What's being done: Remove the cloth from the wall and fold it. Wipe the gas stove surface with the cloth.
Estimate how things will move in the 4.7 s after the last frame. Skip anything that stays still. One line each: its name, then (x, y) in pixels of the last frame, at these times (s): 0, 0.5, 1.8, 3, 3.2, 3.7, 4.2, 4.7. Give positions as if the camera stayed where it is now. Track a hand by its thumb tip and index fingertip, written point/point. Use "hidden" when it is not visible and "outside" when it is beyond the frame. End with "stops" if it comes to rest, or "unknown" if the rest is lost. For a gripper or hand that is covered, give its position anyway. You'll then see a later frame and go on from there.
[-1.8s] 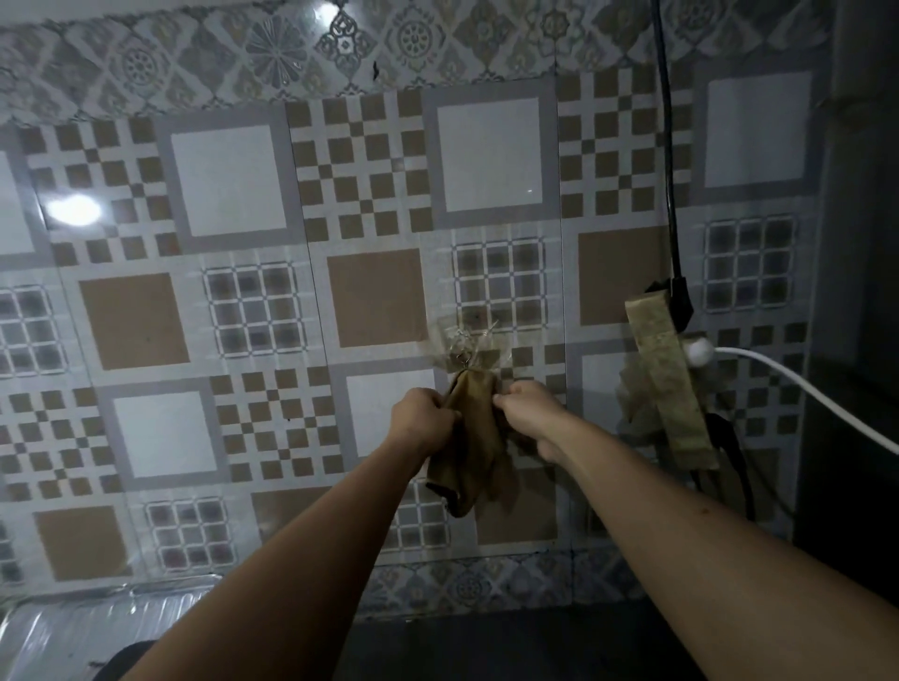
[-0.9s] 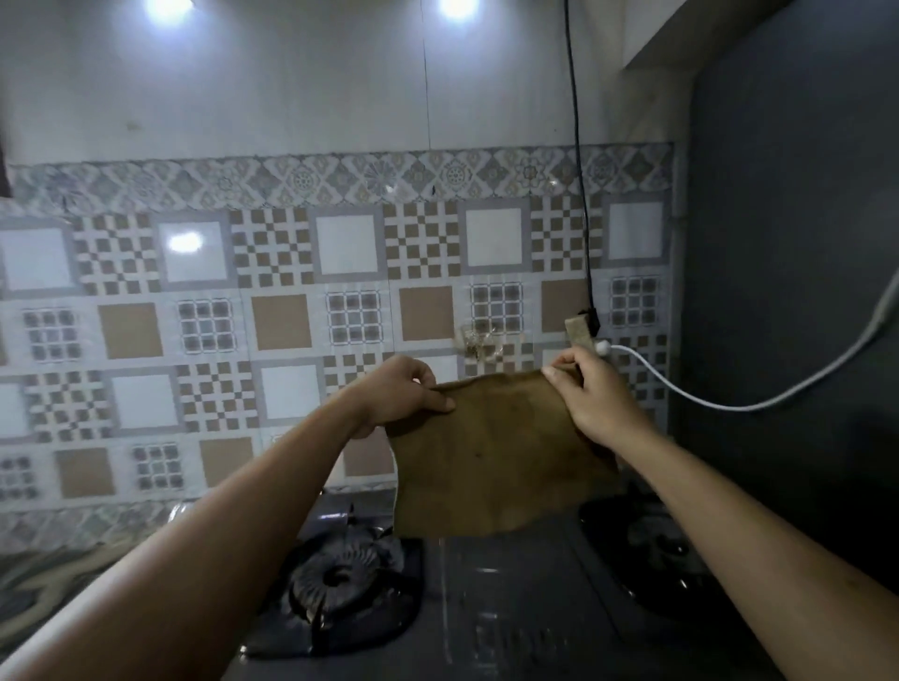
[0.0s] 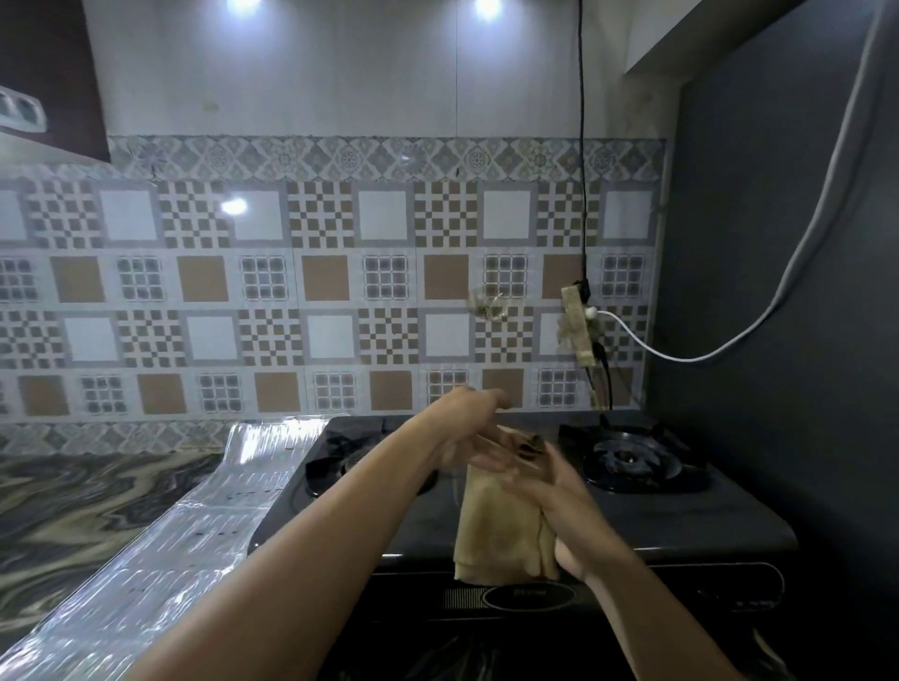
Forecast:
brown cloth: (503, 520) (537, 494) (575, 484) (645, 390) (638, 367) (622, 401) (579, 405) (565, 412)
left hand: (507, 407)/(501, 408) (521, 459)/(525, 477) (559, 468)/(559, 464) (555, 447)/(522, 422) (550, 442)/(515, 419) (550, 454)/(513, 438) (552, 457)/(513, 437) (556, 460)/(514, 437)
right hand: (499, 469)/(499, 439) (549, 451)/(544, 437) (582, 482)/(562, 470) (644, 383)/(641, 372) (634, 359)/(634, 354) (615, 404)/(621, 403) (586, 408)/(587, 411) (575, 411)/(575, 416)

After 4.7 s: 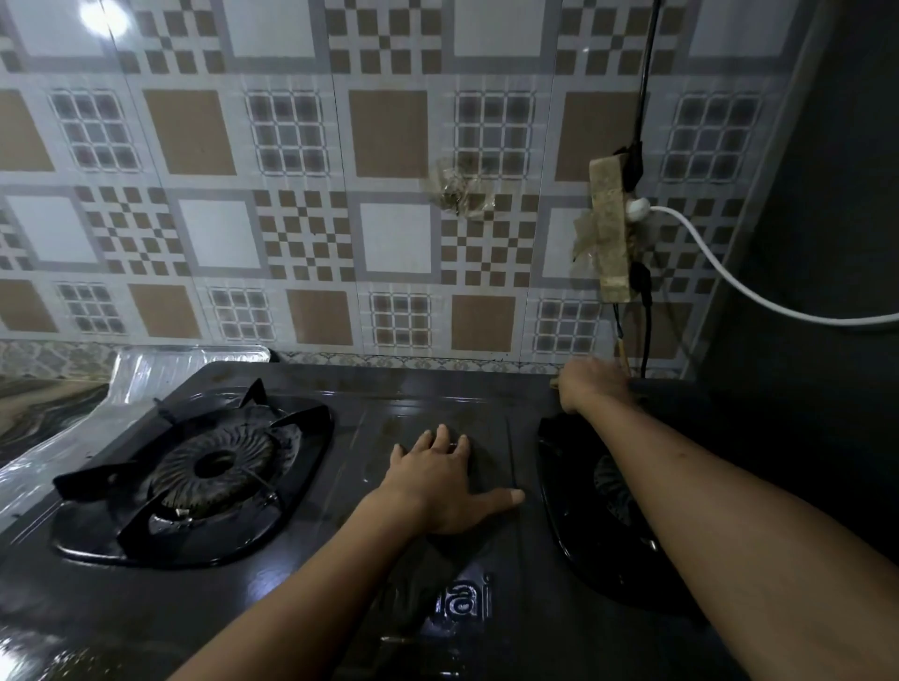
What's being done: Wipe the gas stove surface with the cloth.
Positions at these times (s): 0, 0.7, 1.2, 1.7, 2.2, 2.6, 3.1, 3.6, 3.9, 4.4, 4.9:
brown cloth: (565, 382) (463, 385) (513, 378) (459, 405) (457, 485) (456, 521) (474, 611) outside outside outside (866, 665)
left hand: (519, 494)/(465, 428) (485, 496)/(444, 431) (430, 548)/(391, 471) (435, 551)/(395, 471) (424, 552)/(397, 485) (427, 656)/(398, 536) (433, 640)/(399, 535) (467, 678)/(438, 564) outside/(445, 605) outside/(443, 608) outside/(448, 612)
right hand: (580, 383)/(580, 388) (473, 388)/(477, 386) (514, 385)/(523, 381) (473, 410)/(464, 392) (493, 490)/(461, 469) (496, 530)/(458, 501) (533, 631)/(473, 579) outside/(507, 651) outside/(567, 669) outside/(805, 678) outside/(862, 636)

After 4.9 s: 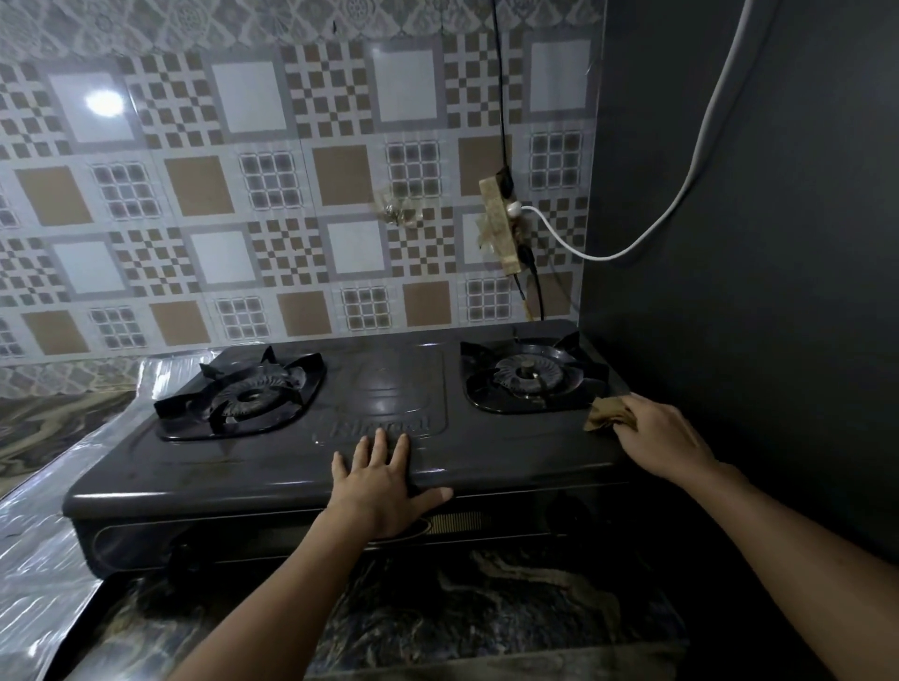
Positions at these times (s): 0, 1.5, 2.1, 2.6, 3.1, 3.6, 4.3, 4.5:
brown cloth: (608, 413) (376, 447) (263, 452) (176, 461) (83, 479) (201, 476) (372, 399) (338, 441)
left hand: (450, 488)/(403, 428) (162, 497)/(137, 438) (166, 524)/(130, 456) (95, 507)/(113, 468) (48, 495)/(63, 476) (120, 480)/(115, 460) (170, 452)/(147, 443) (182, 442)/(137, 420)
right hand: (614, 422)/(611, 404) (365, 457)/(398, 427) (248, 464)/(283, 430) (175, 472)/(189, 449) (98, 480)/(76, 464) (229, 460)/(191, 471) (365, 399)/(384, 406) (335, 412)/(348, 414)

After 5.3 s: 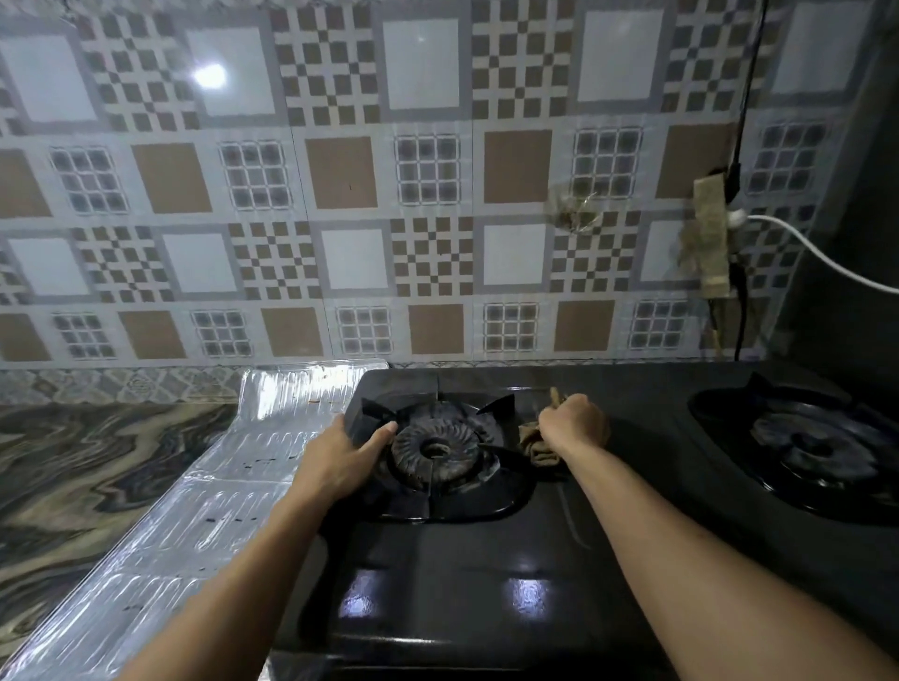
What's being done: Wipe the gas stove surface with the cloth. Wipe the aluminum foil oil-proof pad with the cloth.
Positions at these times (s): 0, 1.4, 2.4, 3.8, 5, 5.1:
brown cloth: (542, 440) (525, 399) (468, 381) (307, 346) (143, 501) (133, 481)
left hand: (392, 423)/(358, 431) (409, 428)/(352, 415) (410, 428)/(351, 413) (369, 415)/(327, 416) (79, 532)/(67, 490) (83, 516)/(76, 491)
right hand: (553, 409)/(560, 414) (511, 365)/(518, 373) (462, 366)/(459, 361) (306, 337)/(291, 338) (154, 457)/(145, 470) (136, 458)/(134, 460)

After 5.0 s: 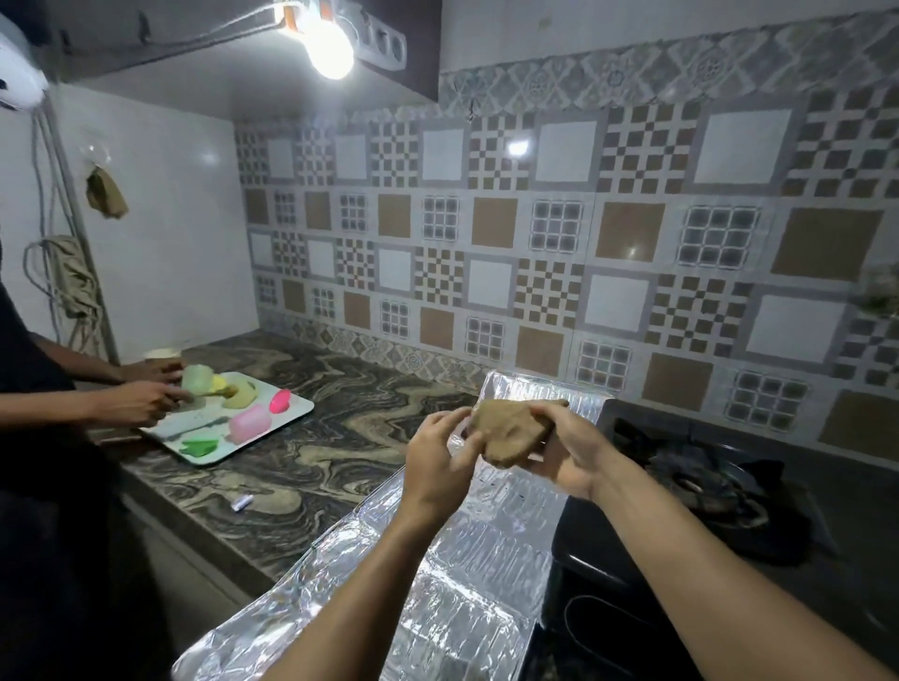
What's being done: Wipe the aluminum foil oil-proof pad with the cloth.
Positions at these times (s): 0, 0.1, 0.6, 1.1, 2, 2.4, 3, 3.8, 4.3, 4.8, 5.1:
brown cloth: (510, 430) (501, 416) (502, 398) (509, 455) (499, 397) (503, 438) (465, 434) (462, 445) (474, 432) (534, 475) (447, 438)
left hand: (486, 433)/(473, 408) (479, 426)/(467, 411) (479, 521)/(437, 492) (461, 569)/(414, 519) (469, 552)/(414, 507) stops
right hand: (521, 405)/(507, 412) (510, 402)/(500, 404) (503, 393)/(496, 386) (504, 448)/(497, 449) (505, 390)/(500, 394) (510, 433)/(505, 435) (481, 429)/(464, 435) (476, 438)/(461, 451) (482, 426)/(472, 436) (539, 463)/(540, 467) (459, 440)/(445, 446)

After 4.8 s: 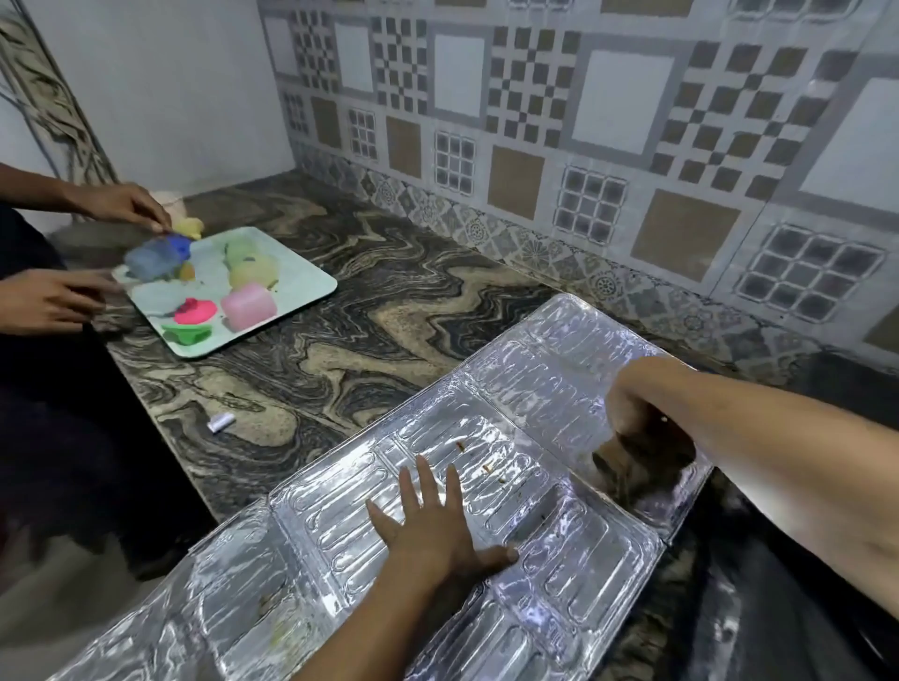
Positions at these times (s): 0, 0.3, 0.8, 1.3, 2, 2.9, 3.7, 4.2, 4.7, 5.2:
brown cloth: (639, 461) (505, 368) (603, 481) (467, 429) (475, 425) (468, 460) (466, 456) (583, 509) (533, 557) (432, 442)
left hand: (518, 553)/(448, 462) (517, 553)/(447, 463) (509, 540)/(442, 452) (484, 566)/(432, 467) (487, 567)/(430, 469) (484, 567)/(430, 467) (456, 626)/(401, 508) (459, 629)/(402, 508) (461, 628)/(403, 510) (467, 620)/(404, 507)
right hand: (652, 445)/(651, 447) (522, 374)/(501, 378) (610, 459)/(603, 458) (487, 427)/(464, 427) (494, 417)/(476, 415) (494, 434)/(462, 453) (481, 438)/(457, 440) (593, 483)/(564, 500) (533, 531)/(534, 525) (457, 452)/(434, 445)

